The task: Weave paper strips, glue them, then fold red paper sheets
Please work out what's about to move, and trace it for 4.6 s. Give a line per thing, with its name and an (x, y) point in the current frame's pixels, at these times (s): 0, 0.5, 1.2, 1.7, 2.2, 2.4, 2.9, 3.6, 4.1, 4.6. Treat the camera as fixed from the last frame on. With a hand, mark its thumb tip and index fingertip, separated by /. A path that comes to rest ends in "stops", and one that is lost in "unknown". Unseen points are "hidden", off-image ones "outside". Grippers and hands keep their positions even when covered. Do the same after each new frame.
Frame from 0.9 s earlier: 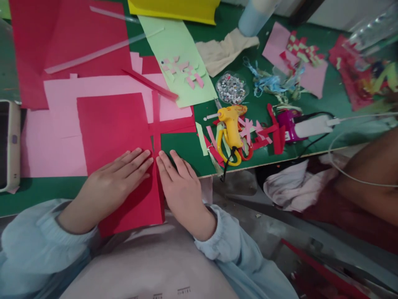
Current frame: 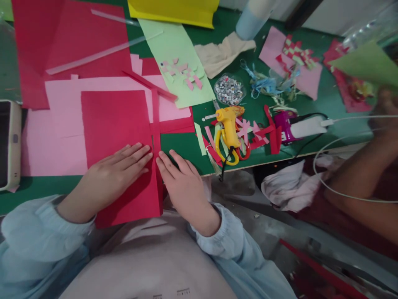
red paper sheet with partly torn strip: (122, 153) (122, 154) (122, 154) (123, 154) (122, 155) (121, 158) (139, 162) (196, 167) (202, 191) (194, 203)
left hand: (140, 172)/(155, 156) (138, 176)/(157, 163) (138, 176)/(156, 163) (137, 176)/(156, 162) (135, 178)/(154, 166) (139, 178)/(157, 167) (153, 168)/(163, 146) (184, 165)/(163, 160) (183, 165)/(172, 153) (166, 175)/(156, 183)
right hand: (167, 175)/(157, 160) (166, 174)/(155, 159) (163, 175)/(155, 158) (164, 176)/(156, 159) (170, 169)/(169, 171) (169, 176)/(181, 189) (189, 168)/(189, 164) (231, 114)/(227, 70) (180, 175)/(163, 138) (174, 177)/(171, 179)

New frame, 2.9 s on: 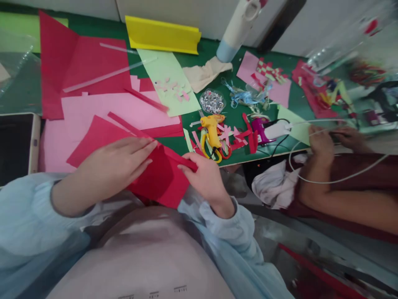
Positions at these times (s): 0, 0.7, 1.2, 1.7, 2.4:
red paper sheet with partly torn strip: (137, 159) (179, 158) (184, 175) (175, 179) (174, 184)
left hand: (149, 162)/(157, 147) (170, 157)/(156, 156) (167, 153)/(162, 149) (155, 159)/(149, 167) (155, 165)/(155, 168)
right hand: (179, 165)/(179, 162) (198, 119)/(197, 92) (167, 163)/(155, 137) (160, 158)/(158, 160) (163, 162)/(159, 171)

